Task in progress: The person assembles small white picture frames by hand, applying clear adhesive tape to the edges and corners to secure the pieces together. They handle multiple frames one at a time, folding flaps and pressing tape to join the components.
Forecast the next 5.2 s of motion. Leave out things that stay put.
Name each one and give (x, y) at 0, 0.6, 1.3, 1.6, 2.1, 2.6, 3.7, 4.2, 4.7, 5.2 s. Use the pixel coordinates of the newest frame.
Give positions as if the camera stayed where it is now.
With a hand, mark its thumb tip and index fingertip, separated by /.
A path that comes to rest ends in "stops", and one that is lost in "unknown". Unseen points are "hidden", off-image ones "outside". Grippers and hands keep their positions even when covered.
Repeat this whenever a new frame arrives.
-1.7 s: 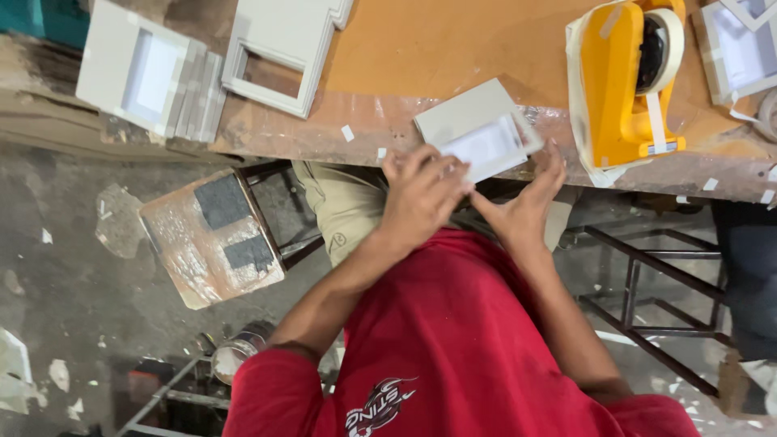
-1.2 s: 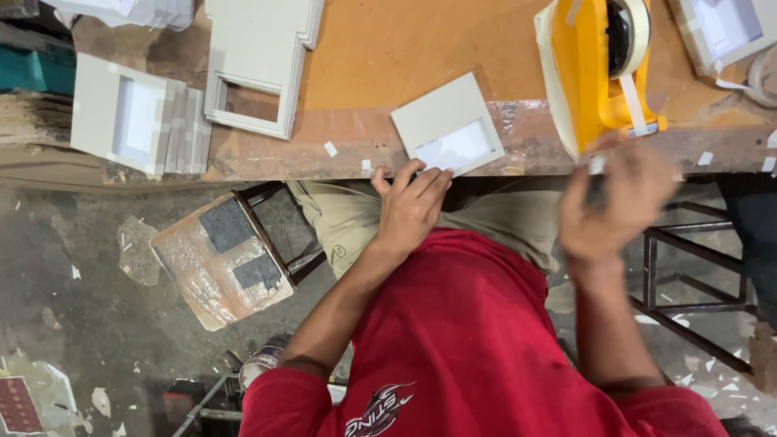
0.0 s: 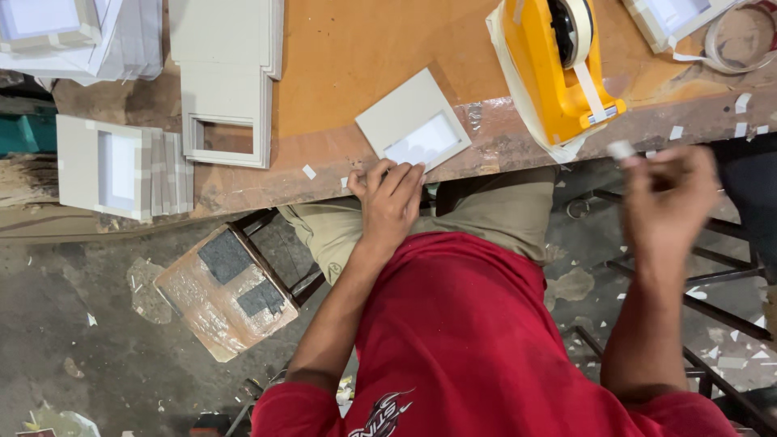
grey cardboard frame box with window: (413, 125) (417, 120) (415, 119) (415, 120) (418, 121) (425, 121) (446, 111) (441, 132) (453, 177) (437, 159)
short piece of tape: (620, 149) (452, 152) (445, 153) (445, 153) (446, 150) (451, 152) (459, 151) (452, 168) (455, 221) hidden
left hand: (419, 180)/(420, 166) (440, 166)/(436, 153) (441, 164)/(436, 151) (441, 164)/(436, 153) (441, 167)/(439, 154) (445, 170)/(447, 152) (448, 165)/(449, 68) (447, 189)/(398, 97) (456, 246)/(429, 133) (405, 199)/(423, 112)
right hand: (634, 167)/(654, 168) (460, 160)/(479, 156) (456, 157)/(476, 163) (456, 156)/(476, 163) (455, 152)/(477, 163) (456, 155)/(476, 163) (465, 161)/(478, 156) (466, 172)/(464, 158) (471, 214)/(483, 180) (477, 162)/(489, 111)

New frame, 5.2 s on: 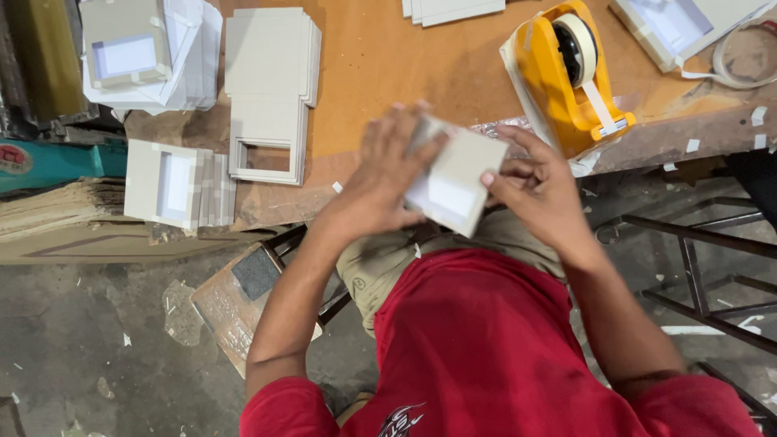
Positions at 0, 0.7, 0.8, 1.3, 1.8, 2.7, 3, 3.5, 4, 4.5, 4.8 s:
grey cardboard frame box with window: (452, 174) (440, 118) (440, 120) (440, 119) (439, 119) (434, 118) (434, 118) (431, 121) (440, 133) (459, 191) (464, 220)
short piece of tape: hidden hidden hidden (619, 131) (655, 162) (457, 153) (455, 154) (456, 151) (458, 165) (456, 244) hidden
left hand: (423, 210)/(438, 130) (447, 167)/(442, 156) (447, 168)/(440, 157) (448, 167)/(439, 157) (447, 166)/(439, 155) (449, 165)/(446, 153) (449, 165)/(446, 153) (455, 172)/(418, 97) (451, 181)/(390, 93) (451, 268)/(402, 149) (427, 259)/(467, 192)
right hand: (489, 176)/(500, 131) (615, 127)/(623, 123) (609, 121)/(617, 117) (623, 134)/(636, 127) (661, 172)/(679, 174) (465, 154)/(482, 162) (463, 153)/(479, 163) (460, 151)/(474, 160) (465, 172)/(462, 165) (474, 203)/(486, 173) (523, 155)/(486, 147)

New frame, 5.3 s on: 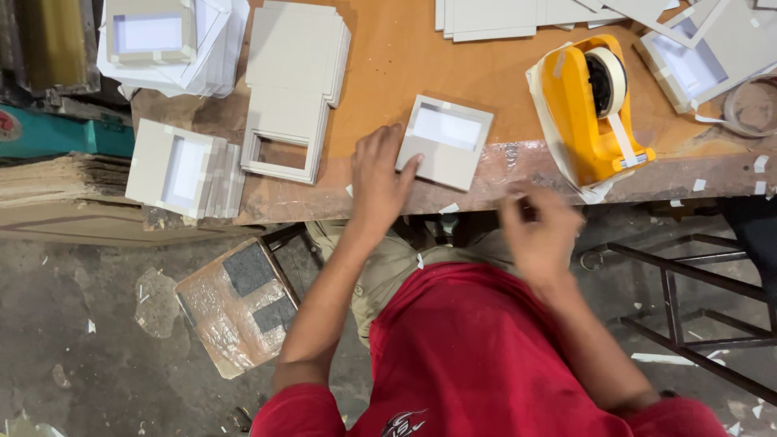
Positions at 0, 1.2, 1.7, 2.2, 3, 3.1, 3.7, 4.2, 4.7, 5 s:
grey cardboard frame box with window: (443, 143) (450, 140) (452, 141) (445, 140) (446, 140) (446, 141) (445, 144) (440, 158) (441, 164) (445, 168)
short piece of tape: hidden (637, 173) (557, 203) (474, 163) (466, 166) (466, 166) (468, 171) (463, 187) (462, 191) (460, 199)
left hand: (419, 157)/(396, 120) (433, 157)/(409, 129) (475, 183)/(431, 122) (456, 187)/(430, 125) (458, 189)/(431, 127) (458, 188)/(431, 126) (468, 184)/(424, 118) (467, 195)/(417, 138) (461, 201)/(415, 144) (461, 212)/(410, 150)
right hand: (509, 198)/(517, 186) (641, 183)/(665, 187) (571, 209)/(584, 201) (482, 164)/(495, 166) (472, 168)/(488, 170) (471, 168)/(488, 171) (475, 175)/(474, 171) (474, 193)/(471, 184) (471, 194)/(467, 185) (474, 200)/(474, 187)

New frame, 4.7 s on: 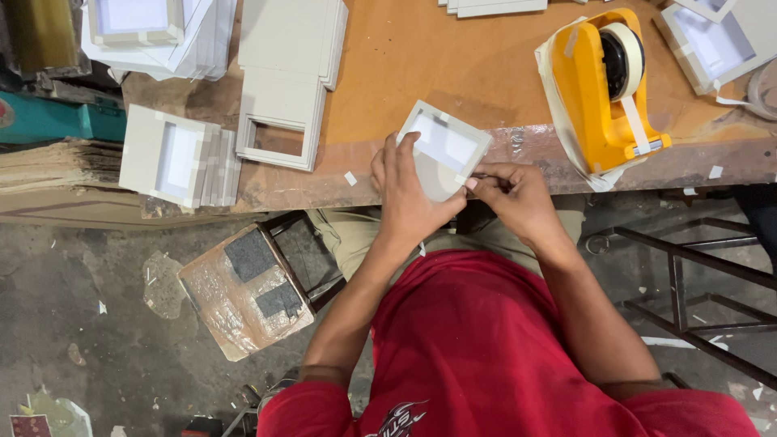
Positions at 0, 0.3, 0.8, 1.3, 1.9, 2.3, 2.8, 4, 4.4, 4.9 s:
grey cardboard frame box with window: (439, 152) (443, 157) (432, 157) (450, 157) (452, 155) (457, 150) (454, 150) (468, 167) (488, 224) (148, 158)
short piece of tape: hidden hidden hidden hidden (651, 160) (623, 186) (482, 175) (483, 192) (507, 237) hidden
left hand: (461, 191)/(411, 132) (460, 204)/(405, 140) (445, 176)/(411, 153) (457, 200)/(416, 162) (459, 197)/(420, 162) (464, 197)/(443, 158) (471, 196)/(450, 160) (470, 215)/(429, 128) (479, 291)/(450, 176) (216, 186)/(80, 137)
right hand: (472, 183)/(467, 174) (474, 191)/(475, 176) (503, 162)/(509, 151) (646, 135)/(651, 134) (657, 169)/(692, 165) (630, 193)/(651, 190) (490, 180)/(508, 184) (489, 201)/(485, 192) (498, 226)/(506, 208) (501, 212)/(512, 197)

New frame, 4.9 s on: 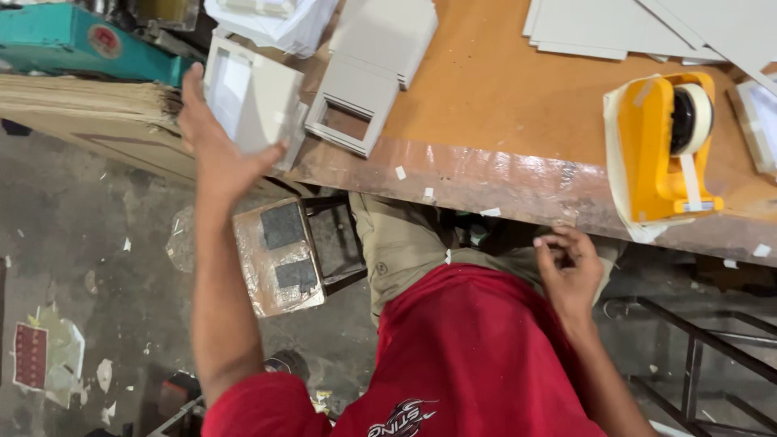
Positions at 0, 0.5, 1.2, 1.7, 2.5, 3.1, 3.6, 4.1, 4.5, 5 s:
grey cardboard frame box with window: (250, 100) (238, 109) (216, 83) stops
flat die-cut cardboard blank with window: hidden (367, 72) (373, 37) (373, 36) (356, 44) (388, 63) (417, 73) (449, 84) (478, 94) (587, 146)
left hand: (288, 145)/(191, 68) (259, 154)/(195, 76) (386, 125)/(367, 103) (383, 117)/(370, 109) (359, 148)/(347, 137) (414, 104)/(397, 88) unknown
right hand: (539, 242)/(554, 231) (542, 245)/(559, 230) (525, 241)/(533, 227) (521, 238)/(532, 223) (488, 271)/(492, 258) outside unknown

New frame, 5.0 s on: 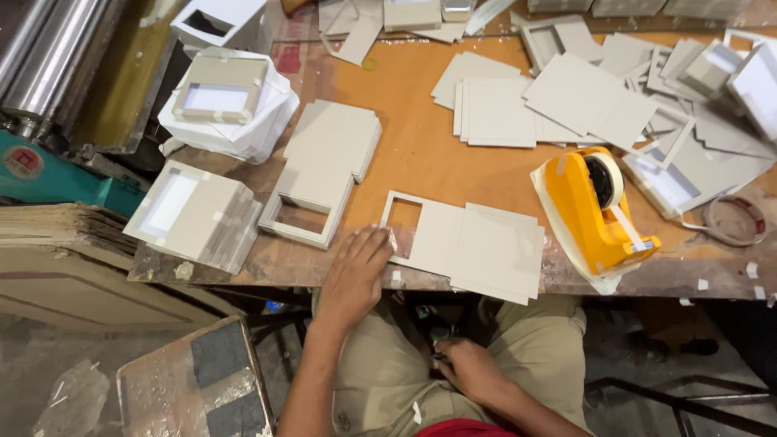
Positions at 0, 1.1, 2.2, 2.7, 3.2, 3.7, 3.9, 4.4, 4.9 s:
flat die-cut cardboard blank with window: (463, 243) (435, 250) (428, 251) (420, 261) (417, 238) (418, 258) (416, 259) (409, 259) (404, 256)
short piece of tape: hidden hidden (525, 262) (530, 249) (565, 226) (507, 218) (506, 215) (476, 210) (459, 209)
left hand: (377, 268)/(387, 247) (426, 229)/(421, 213) (455, 248)/(436, 206) (450, 245)/(423, 220) (450, 283)/(460, 254) (451, 251)/(424, 197) (443, 238)/(423, 213) (426, 219)/(428, 221) (426, 214)/(425, 217)
right hand: (437, 362)/(436, 350) (602, 217)/(606, 215) (503, 294)/(525, 272) (494, 282)/(523, 258) (538, 252)/(556, 238) (466, 269)/(492, 224) (462, 268)/(492, 222) (472, 229)/(489, 198) (461, 224)/(475, 190)

